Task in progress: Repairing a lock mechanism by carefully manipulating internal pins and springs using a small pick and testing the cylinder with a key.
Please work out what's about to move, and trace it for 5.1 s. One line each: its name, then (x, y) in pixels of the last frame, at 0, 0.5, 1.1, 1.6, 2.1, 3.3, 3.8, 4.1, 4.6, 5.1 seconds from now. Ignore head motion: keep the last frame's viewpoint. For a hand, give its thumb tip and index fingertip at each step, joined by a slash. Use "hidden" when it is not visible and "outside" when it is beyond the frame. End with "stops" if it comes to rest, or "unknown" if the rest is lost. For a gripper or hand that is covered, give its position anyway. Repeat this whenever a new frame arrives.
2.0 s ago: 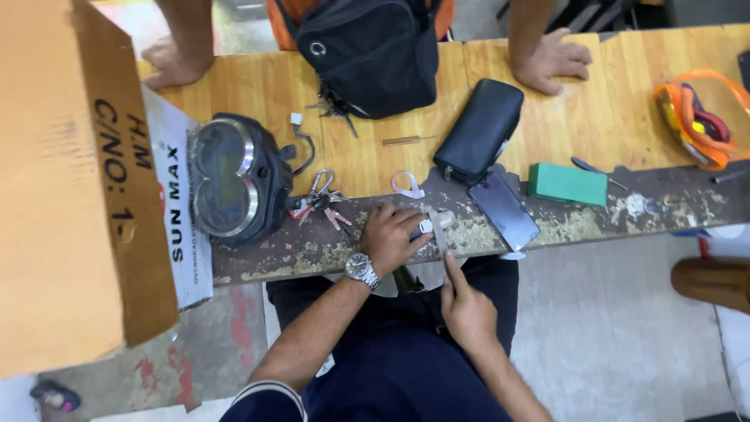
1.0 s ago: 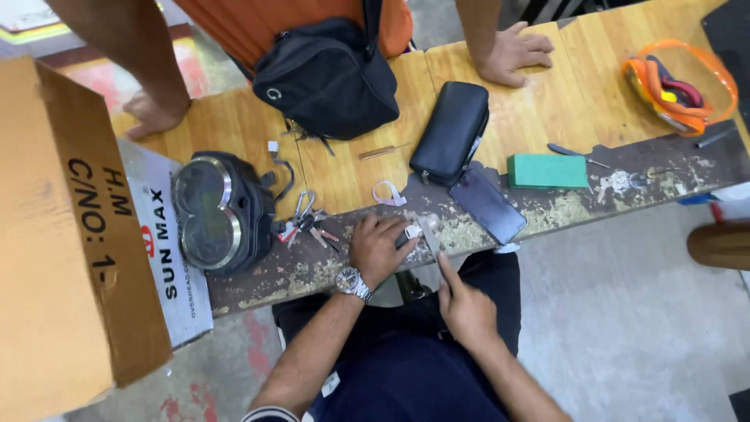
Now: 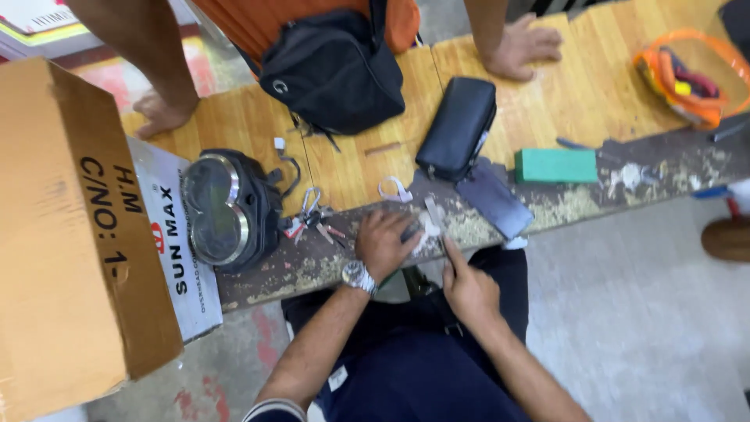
flat metal file with black handle: (443, 234) (444, 237) (459, 236) (456, 212) (465, 219) stops
silver key: (427, 225) (427, 225) (433, 231) (423, 245) (438, 267) (435, 288) (432, 291) (422, 289) (411, 276) (408, 280)
left hand: (423, 232)/(415, 217) (423, 227)/(417, 219) (430, 225)/(420, 224) (410, 244)/(405, 242) (425, 267)/(416, 264) (413, 291)/(414, 293) (420, 294)/(415, 293) (417, 292)/(412, 290) (401, 284)/(396, 288) (396, 276)/(398, 290)
right hand: (447, 268)/(445, 240) (449, 266)/(447, 237) (461, 268)/(463, 237) (467, 235)/(465, 214) (434, 274)/(433, 270) (440, 286)/(443, 274) (429, 292)/(427, 286) (425, 290)/(422, 285) (432, 264)/(423, 276) (430, 262)/(427, 283)

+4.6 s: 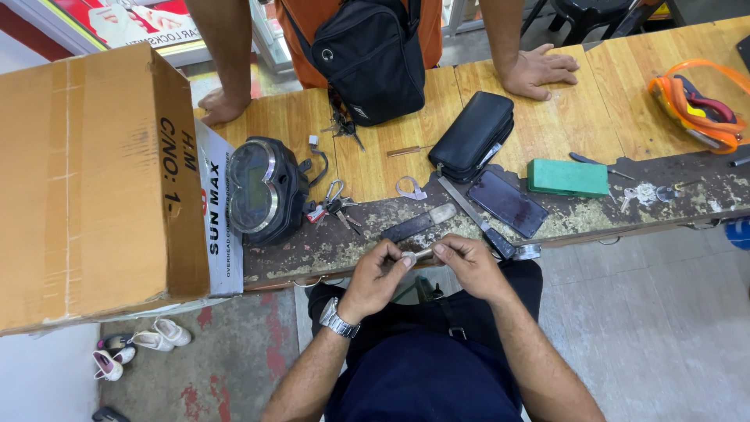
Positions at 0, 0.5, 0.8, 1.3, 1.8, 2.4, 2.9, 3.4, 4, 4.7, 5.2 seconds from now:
silver key: (417, 254) (414, 259) (415, 256) (414, 259) (414, 257) (415, 252) (419, 250) (418, 261) (413, 269) (369, 246) (369, 240)
left hand: (407, 259)/(403, 264) (403, 254)/(404, 269) (405, 255)/(401, 267) (403, 257)/(401, 267) (402, 256)/(403, 267) (402, 245)/(418, 274) (403, 246)/(423, 254) (423, 263)/(421, 255) (421, 272)/(419, 265) (374, 248)/(374, 241) (376, 240)/(375, 232)
right hand: (438, 245)/(428, 257) (436, 244)/(432, 265) (435, 243)/(430, 261) (434, 245)/(429, 262) (437, 245)/(432, 263) (441, 242)/(434, 264) (443, 243)/(436, 260) (442, 250)/(436, 265) (432, 256)/(431, 269) (411, 201)/(412, 193) (411, 212)/(412, 206)

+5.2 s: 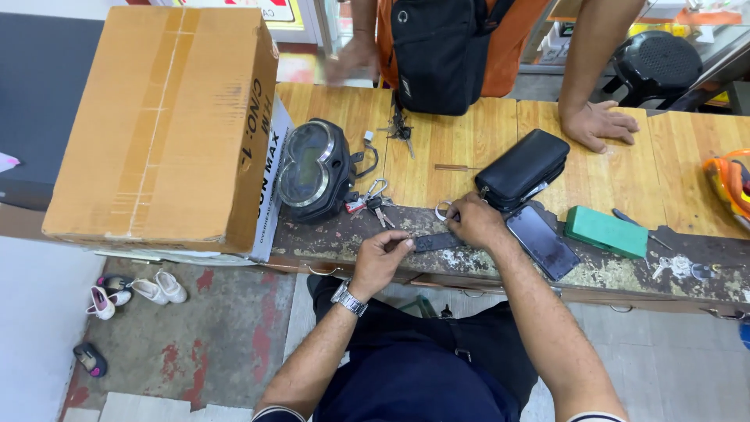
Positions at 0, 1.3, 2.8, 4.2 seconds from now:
silver key: (407, 240) (422, 252) (426, 269) (432, 282)
small silver ring-shaped magnifier: (444, 211) (446, 259) (435, 267) (438, 274)
left hand: (414, 242)/(414, 234) (422, 255)/(426, 246) (425, 264)/(428, 246) (421, 270)/(415, 229)
right hand: (448, 225)/(449, 220) (443, 250)/(435, 240) (444, 257)/(434, 250) (446, 266)/(436, 258)

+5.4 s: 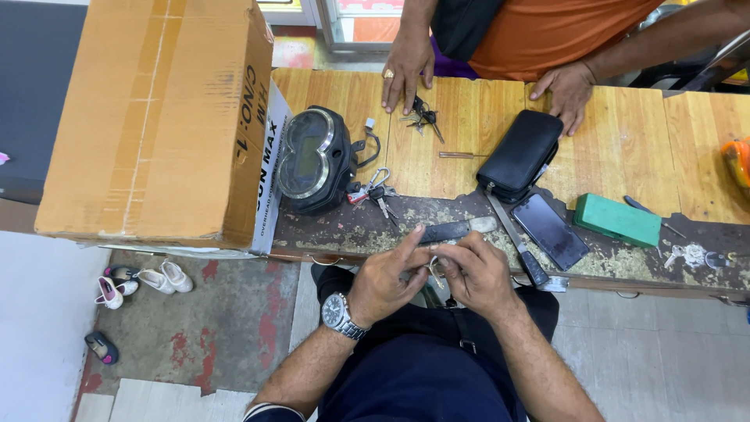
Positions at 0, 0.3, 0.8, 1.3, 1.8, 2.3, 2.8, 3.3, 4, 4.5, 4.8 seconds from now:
silver key: (431, 270) (432, 272) (432, 272) (432, 269) (434, 272) (435, 272) (438, 278) (435, 272) (427, 237) (464, 223) (469, 225)
small silver ring-shaped magnifier: (438, 266) (439, 266) (440, 270) (439, 269) (440, 269) (441, 271) (442, 272) (442, 272) (453, 194) stops
left hand: (420, 266)/(420, 228) (421, 265)/(420, 226) (420, 265)/(418, 226) (420, 264)/(417, 226) (422, 263)/(421, 224) (424, 263)/(424, 225) (428, 266)/(428, 231) (423, 268)/(421, 226) (421, 249)/(412, 207) (465, 228)/(468, 224) (473, 238)/(479, 213)
right hand: (443, 256)/(434, 249) (445, 256)/(435, 249) (447, 260)/(438, 253) (447, 261)/(437, 252) (451, 259)/(440, 250) (454, 265)/(441, 259) (454, 262)/(441, 255) (452, 262)/(444, 255) (468, 199)/(469, 185) (505, 253)/(519, 235) (511, 257)/(524, 239)

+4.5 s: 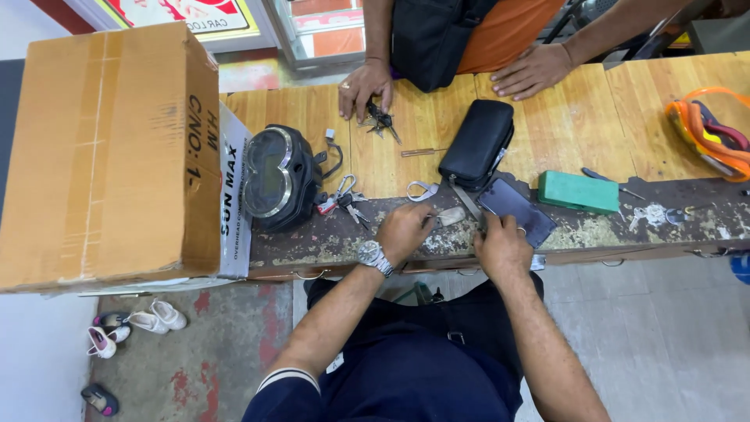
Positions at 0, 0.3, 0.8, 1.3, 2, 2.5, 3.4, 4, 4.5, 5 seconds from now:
flat metal file with black handle: (479, 219) (486, 220) (489, 223) (464, 228) (436, 208) (437, 213) (438, 206) (437, 200) (436, 207) (442, 236)
right hand: (477, 238)/(488, 218) (483, 242)/(493, 222) (486, 243)/(498, 230) (469, 256)/(464, 234) (448, 248)/(447, 222) (449, 256)/(447, 228) (448, 252)/(448, 228) (445, 242)/(446, 218) (445, 249)/(445, 225) (452, 283)/(453, 252)

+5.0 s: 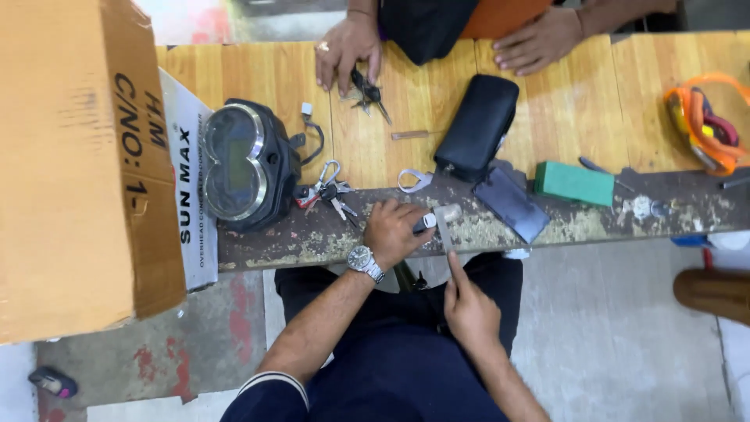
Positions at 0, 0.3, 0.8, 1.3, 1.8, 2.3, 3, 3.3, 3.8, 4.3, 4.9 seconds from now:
flat metal file with black handle: (450, 251) (448, 235) (453, 233) (453, 231) (470, 228) (450, 229) (449, 218) (452, 228) (450, 230) (452, 224) (442, 225)
right hand: (450, 286)/(452, 253) (449, 271)/(448, 243) (453, 265)/(452, 238) (454, 261)/(453, 233) (467, 261)/(470, 234) (450, 260)/(450, 229) (449, 249)/(448, 220) (452, 261)/(452, 232) (447, 265)/(447, 238) (450, 256)/(452, 229) (443, 264)/(443, 234)

